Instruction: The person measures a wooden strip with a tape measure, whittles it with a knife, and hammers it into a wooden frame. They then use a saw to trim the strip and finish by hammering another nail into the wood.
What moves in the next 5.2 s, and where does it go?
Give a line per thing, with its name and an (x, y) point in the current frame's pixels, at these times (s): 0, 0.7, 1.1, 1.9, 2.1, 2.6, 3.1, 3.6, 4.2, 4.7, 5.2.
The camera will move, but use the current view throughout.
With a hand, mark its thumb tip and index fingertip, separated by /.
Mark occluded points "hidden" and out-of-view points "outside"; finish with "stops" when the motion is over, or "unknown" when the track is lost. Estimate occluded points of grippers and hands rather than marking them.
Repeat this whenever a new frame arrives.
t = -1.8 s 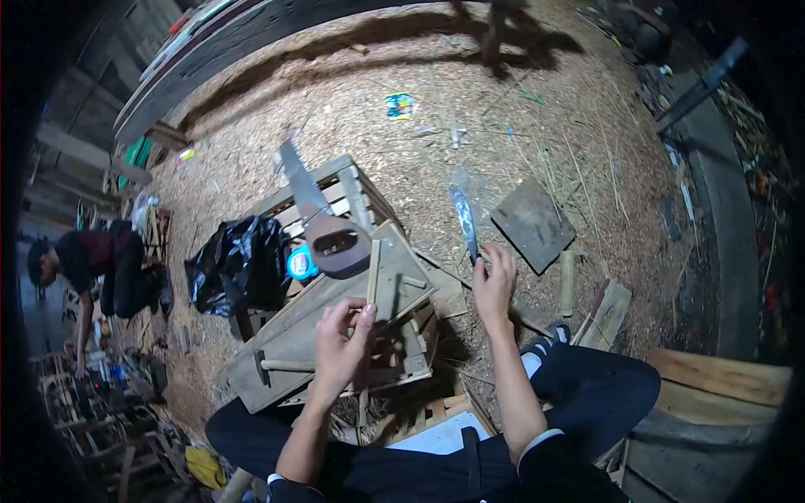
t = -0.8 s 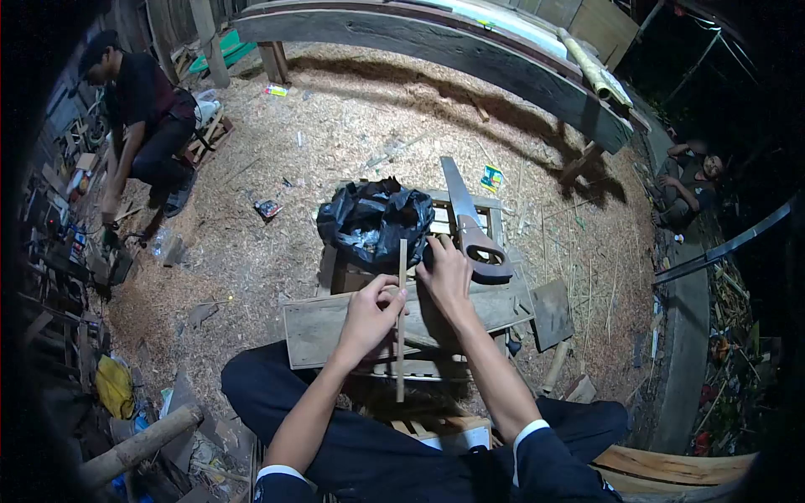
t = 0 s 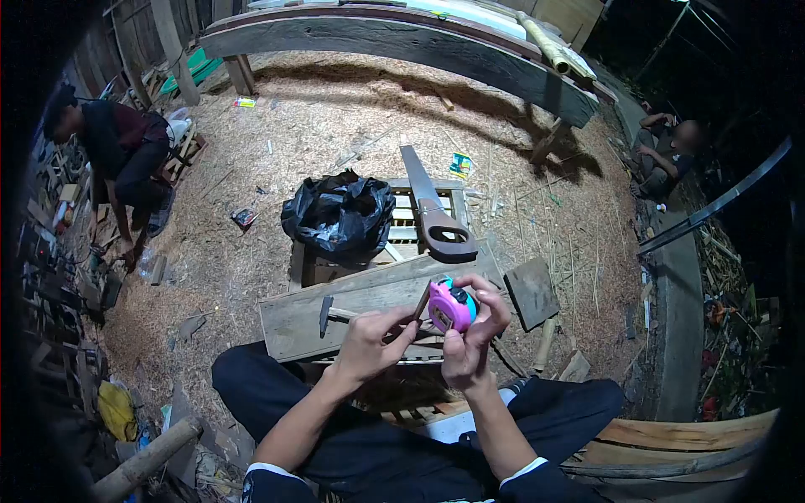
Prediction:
thin bamboo strip: (409, 333) (427, 343) (429, 353) (406, 326) (403, 325) (415, 331) (407, 331) (405, 329) (403, 326) (404, 327) (383, 340)
pink and blue tape measure: (452, 307) (447, 318) (433, 324) (423, 342) (423, 338) (432, 346) (426, 347) (420, 347) (421, 345) (424, 342) (456, 332)
left hand: (413, 323)/(413, 308) (423, 325)/(426, 311) (413, 314)/(420, 309) (393, 289)/(400, 302) (380, 280)/(393, 292) (401, 301)/(413, 292) (394, 303)/(408, 295) (388, 302)/(402, 293) (389, 301)/(404, 295) (386, 297)/(398, 289) (383, 296)/(393, 289)
right hand: (442, 329)/(478, 286) (442, 338)/(463, 288) (432, 340)/(437, 277) (408, 341)/(415, 316) (408, 335)/(414, 311) (417, 341)/(421, 317) (410, 341)/(413, 317) (405, 341)/(411, 317) (405, 339)/(411, 317) (407, 336)/(413, 316) (440, 323)/(447, 306)

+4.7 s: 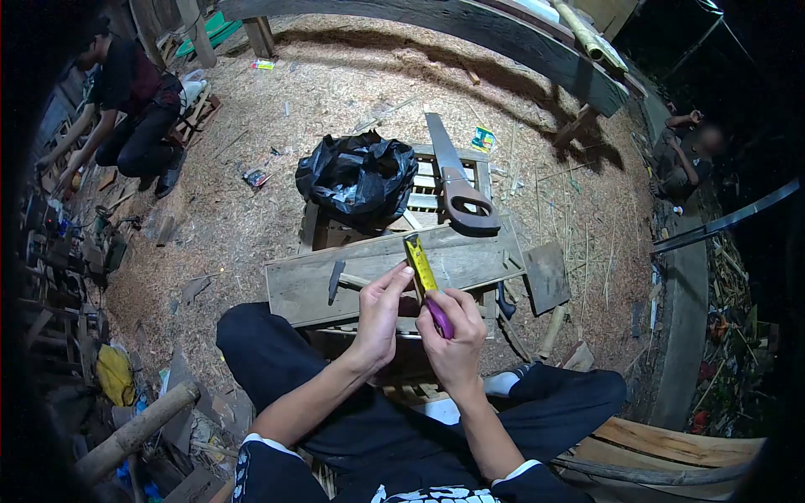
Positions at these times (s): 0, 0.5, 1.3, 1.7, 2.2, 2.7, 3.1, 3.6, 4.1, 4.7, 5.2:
thin bamboo strip: (420, 299) (396, 312) (354, 302) (346, 294) (327, 278) (342, 272) (311, 298) (290, 305) (287, 301) (317, 282) (358, 277)
pink and blue tape measure: (440, 317) (475, 309) (472, 304) (457, 300) (408, 245) (380, 222) stops
hand saw with brown handle: (455, 180) (455, 180) (455, 180) (455, 180) (455, 180) (455, 180) (455, 180) (455, 180) (455, 180) (437, 174) (466, 216)
wide grey wooden plank: (394, 273) (394, 273) (394, 273) (394, 273) (394, 273) (394, 273) (392, 275) (369, 266) (358, 262) stops
hammer with wooden handle: (356, 282) (356, 282) (356, 282) (356, 282) (356, 282) (356, 282) (383, 286) (353, 285) (345, 280) stops
left hand: (404, 266)/(416, 258) (400, 265)/(411, 258) (353, 259)/(367, 254) (347, 260)/(358, 253) (333, 258)/(338, 245) (364, 256)/(366, 244) (355, 277)/(353, 261) (326, 281)/(324, 268) (324, 274)/(322, 261) (361, 262)/(361, 251) (408, 266)/(407, 252)
right hand: (424, 309)/(432, 289) (460, 299)/(468, 281) (450, 300)/(489, 262) (435, 296)/(475, 253) (387, 249)/(414, 196) (434, 286)/(453, 249) (420, 302)/(411, 277) (390, 297)/(377, 271) (362, 286)/(358, 263) (418, 229)/(426, 204) (466, 261)/(480, 256)

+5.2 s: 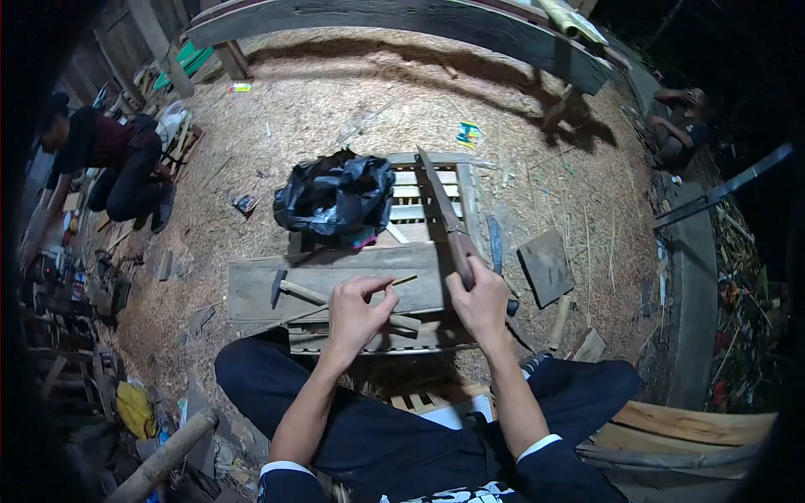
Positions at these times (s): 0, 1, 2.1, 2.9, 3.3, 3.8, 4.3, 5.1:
thin bamboo strip: (343, 303) (433, 276) stops
hand saw with brown handle: (450, 224) (541, 298) (515, 294) (519, 300) (523, 314) (523, 306) (519, 299) (521, 319)
left hand: (391, 286)/(390, 272) (487, 282)/(482, 273) (486, 284)/(486, 277) (477, 293)/(489, 276) (480, 288)/(488, 276) (484, 283)/(487, 278) (489, 282)/(486, 278) (489, 279)/(486, 278)
right hand: (451, 273)/(466, 266) (514, 348)/(511, 354) (500, 342)/(494, 358) (512, 340)/(504, 360) (514, 350)/(505, 371) (517, 341)/(507, 363) (516, 335)/(503, 352) (518, 357)/(505, 372)

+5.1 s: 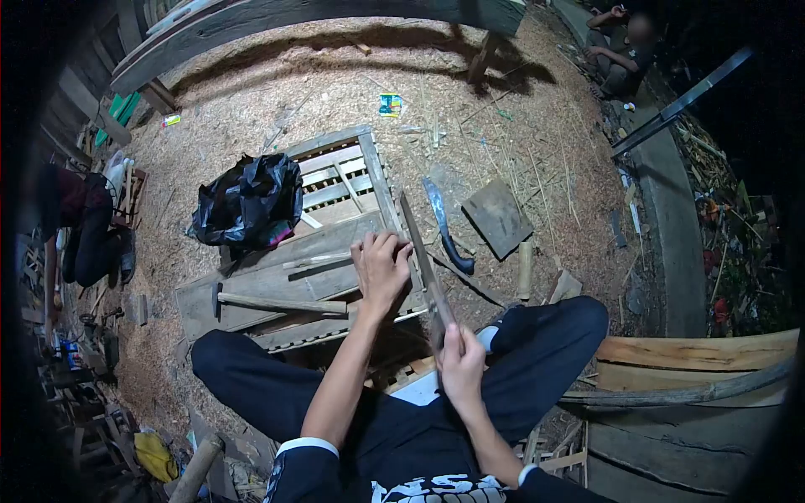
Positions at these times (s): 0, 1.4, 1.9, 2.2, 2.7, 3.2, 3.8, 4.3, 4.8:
hand saw with brown handle: (429, 279) (427, 278) (427, 279) (428, 290) (422, 259) (426, 272) (422, 258) (429, 285) (427, 282)
right hand: (448, 320)/(442, 338) (446, 312)/(444, 293) (445, 316)/(444, 295) (444, 324)/(446, 299) (438, 286)/(436, 272) (442, 303)/(440, 286) (438, 288)/(436, 270) (444, 321)/(442, 302) (444, 320)/(445, 299)

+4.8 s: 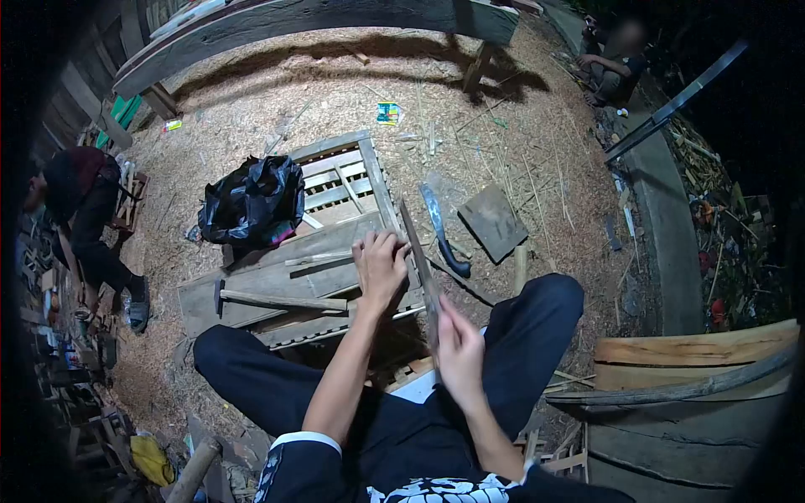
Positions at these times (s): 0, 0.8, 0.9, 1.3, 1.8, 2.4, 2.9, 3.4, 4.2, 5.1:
hand saw with brown handle: (425, 277) (422, 260) (429, 282) (420, 253) (425, 267) (427, 269) (425, 266) (436, 294) (423, 257) (427, 264)
right hand: (442, 312)/(442, 293) (440, 295)/(440, 280) (444, 314)/(444, 297) (433, 278)/(432, 262) (434, 298)/(434, 282) (443, 302)/(440, 288) (443, 299)/(440, 285) (452, 326)/(448, 309) (440, 284)/(437, 274) (442, 294)/(440, 278)

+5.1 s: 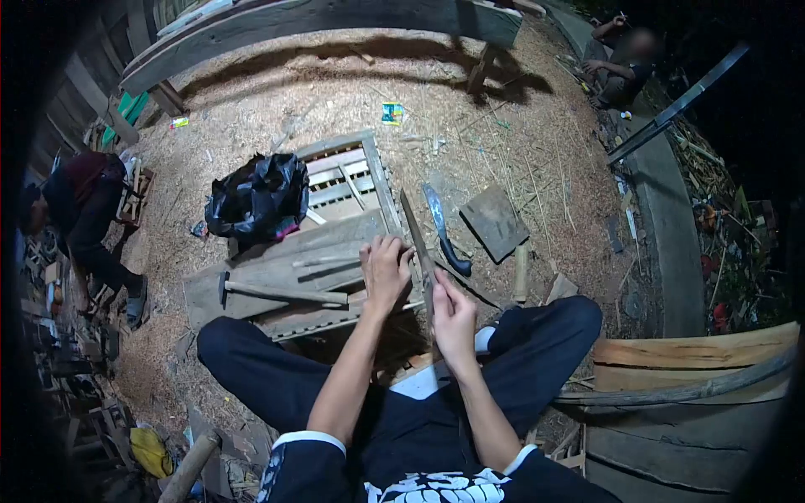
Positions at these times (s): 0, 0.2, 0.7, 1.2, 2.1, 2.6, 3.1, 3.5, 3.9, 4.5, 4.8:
hand saw with brown handle: (425, 259) (429, 272) (434, 290) (426, 258) (428, 270) (424, 256) (430, 282) (423, 258) (433, 288) (442, 297) (433, 281)
right hand: (439, 288)/(438, 273) (445, 302)/(444, 285) (447, 321)/(447, 304) (438, 288)/(435, 274) (443, 298)/(441, 282) (433, 283)/(434, 268) (441, 312)/(442, 294) (434, 294)/(434, 277) (447, 321)/(445, 306) (455, 320)/(452, 306) (447, 303)/(446, 290)

